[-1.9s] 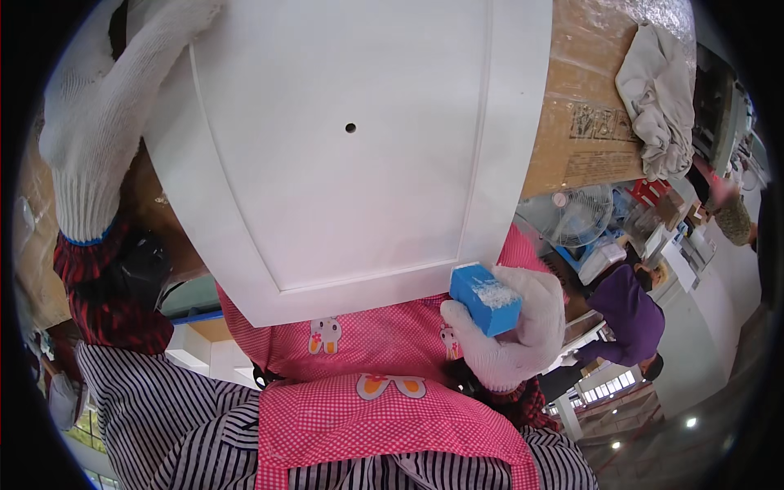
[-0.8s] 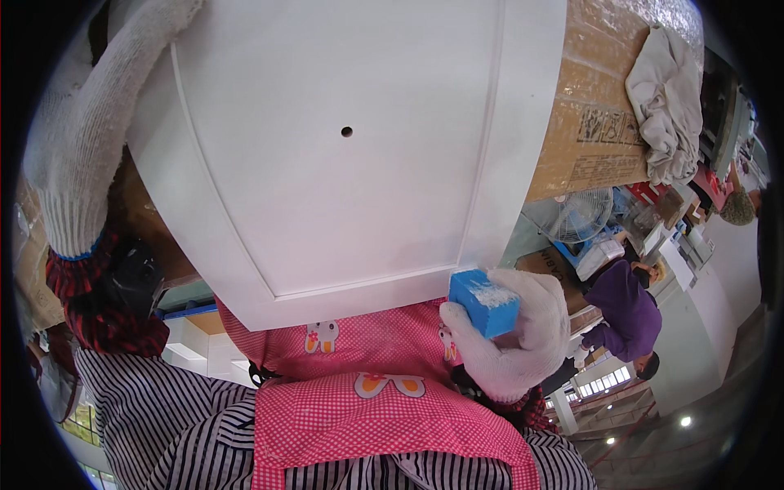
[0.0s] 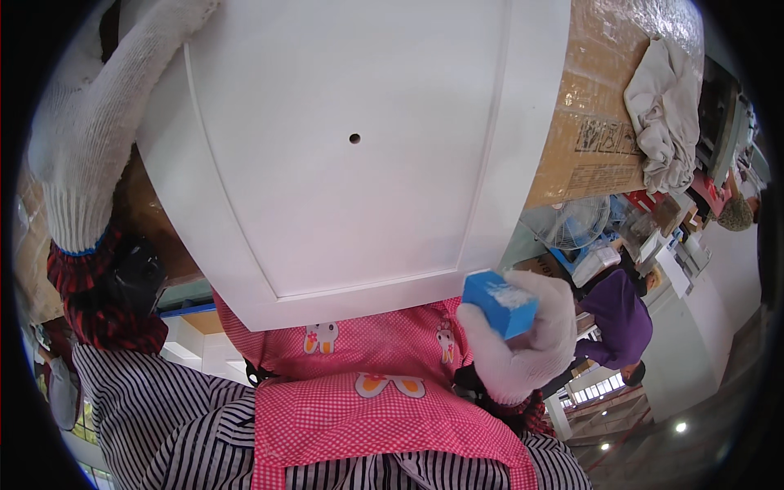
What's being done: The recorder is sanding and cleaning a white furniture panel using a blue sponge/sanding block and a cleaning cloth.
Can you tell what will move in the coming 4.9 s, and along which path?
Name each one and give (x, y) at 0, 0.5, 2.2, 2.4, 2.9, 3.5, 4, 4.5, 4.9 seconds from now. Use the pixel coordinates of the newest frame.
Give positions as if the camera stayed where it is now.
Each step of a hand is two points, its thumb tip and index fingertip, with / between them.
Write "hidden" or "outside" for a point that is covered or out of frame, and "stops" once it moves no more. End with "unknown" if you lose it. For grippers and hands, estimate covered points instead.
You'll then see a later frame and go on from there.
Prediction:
white furniture panel: (354, 138) (351, 137) (365, 98) (351, 103) (359, 103) (368, 103) (359, 103) (382, 97) (373, 106)
blue sanding block: (500, 304) (530, 284) (509, 263) (531, 253) (505, 263) (491, 259) (488, 255) (525, 198) (523, 120)
left hand: (164, 24)/outside (162, 29)/(144, 7) unknown
right hand: (458, 309)/(503, 273) (485, 287)/(533, 260) (517, 270)/(528, 244) (534, 266)/(538, 237) (506, 271)/(513, 247) (491, 268)/(503, 241) (489, 267)/(499, 238) (517, 224)/(536, 190) (522, 139)/(535, 106)

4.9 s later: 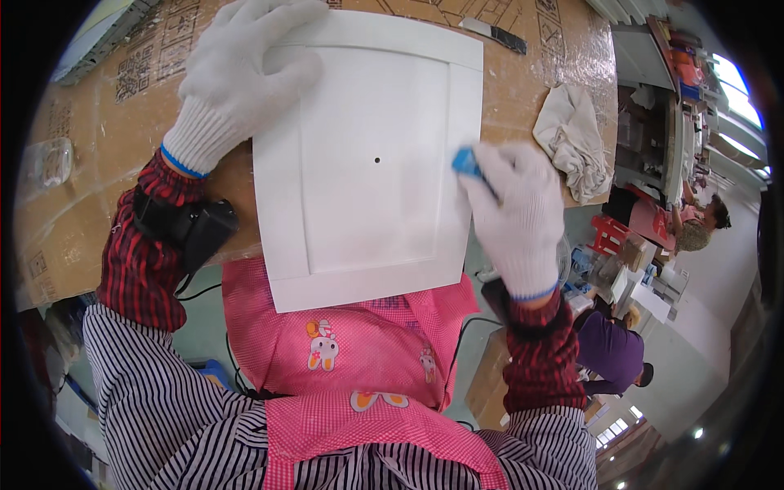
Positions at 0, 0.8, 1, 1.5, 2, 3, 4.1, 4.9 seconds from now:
white furniture panel: (377, 160) (378, 164) (380, 160) (387, 150) (392, 143) (382, 152) (266, 171) (341, 214)
blue sanding block: (469, 165) (484, 60) (455, 150) (468, 64) (445, 281) (325, 319) (535, 268) (512, 237)
left hand: (292, 59)/(317, 7) (290, 61)/(311, 11) (294, 56)/(311, 6) (311, 53)/(315, 6) (301, 21)/outside outside (332, 336)/(294, 304) (311, 302)/(336, 280)
right hand: (471, 178)/(476, 154) (479, 69)/(489, 59) (462, 166)/(464, 144) (466, 72)/(469, 54) (445, 305)/(440, 267) (332, 321)/(296, 278) (552, 265)/(528, 246) (513, 245)/(517, 224)

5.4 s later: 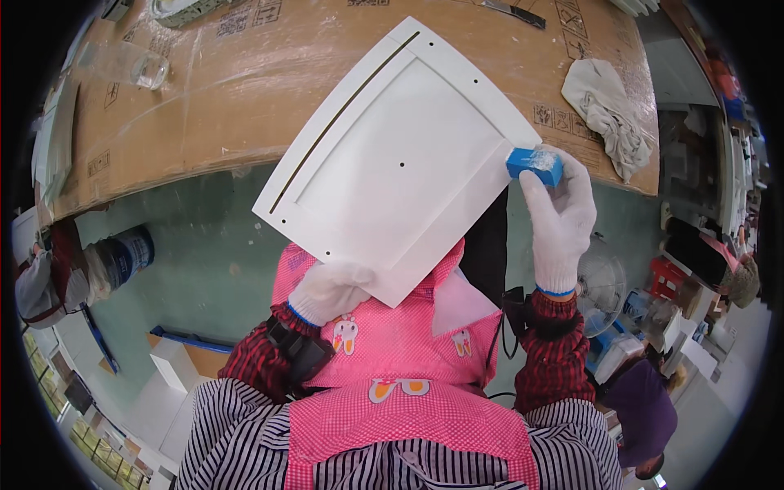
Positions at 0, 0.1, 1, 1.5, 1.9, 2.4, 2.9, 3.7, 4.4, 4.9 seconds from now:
white furniture panel: (402, 164) (408, 160) (428, 157) (437, 154) (440, 154) (443, 156) (437, 158) (435, 172) (430, 177) (427, 179)
blue sanding block: (535, 167) (536, 159) (420, 200) (338, 215) (335, 220) (341, 218) (296, 215) outside outside outside
left hand: (365, 270)/(385, 235) (366, 283)/(390, 257) (399, 273)/(423, 249) (405, 282)/(425, 274) (406, 278)/(427, 270) (407, 279)/(427, 269) (405, 256)/(431, 238) (399, 275)/(424, 253) (394, 267)/(421, 254) (392, 272)/(419, 259)
right hand: (530, 172)/(550, 147) (529, 171)/(549, 145) (414, 215)/(422, 174) (350, 229)/(331, 201) (347, 237)/(326, 209) (354, 236)/(330, 206) (300, 231)/(289, 200) outside outside outside

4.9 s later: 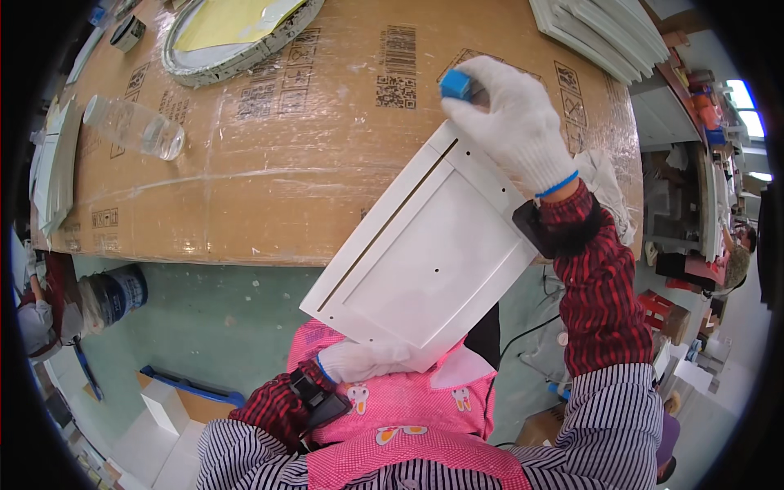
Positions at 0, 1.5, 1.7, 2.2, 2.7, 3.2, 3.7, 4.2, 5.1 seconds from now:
white furniture panel: (434, 267) (441, 225) (445, 222) (458, 226) (480, 242) (483, 246) (480, 245) (468, 244) (447, 255)
blue sanding block: (458, 86) (550, 282) (533, 305) (519, 335) (497, 347) (497, 349) (496, 348) (505, 321) (552, 207)
left hand: (404, 351)/(425, 336) (415, 306)/(444, 302) (418, 301)/(450, 301) (443, 334)/(447, 320) (470, 356)/(471, 336) (466, 365)/(478, 342) (468, 363)/(474, 341) (455, 361)/(460, 343) (447, 369)/(446, 349)
right hand: (450, 103)/(455, 89) (551, 286)/(557, 269) (530, 312)/(540, 289) (508, 343)/(526, 324) (487, 351)/(502, 337) (489, 353)/(503, 339) (486, 355)/(502, 336) (497, 326)/(513, 307) (544, 217)/(559, 198)

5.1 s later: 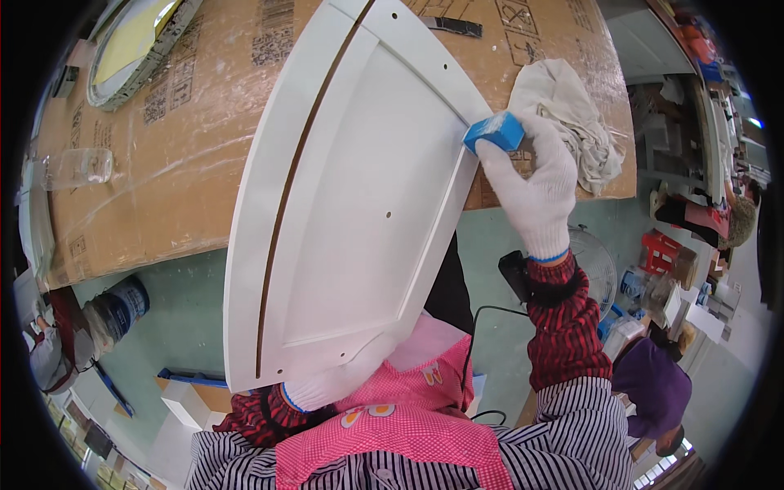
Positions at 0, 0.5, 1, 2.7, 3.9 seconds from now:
white furniture panel: (376, 212) (380, 212) (351, 195) (344, 230) (370, 229)
blue sanding block: (494, 135) (494, 136) (451, 298) (453, 215) (473, 174)
left hand: (388, 345)/(390, 321) (391, 342)/(391, 319) (367, 336)/(379, 318) (364, 353)/(371, 337) (385, 360)/(385, 332)
right hand: (485, 149)/(502, 122) (487, 147)/(503, 120) (437, 312)/(449, 280) (446, 226)/(462, 209) (474, 178)/(477, 154)

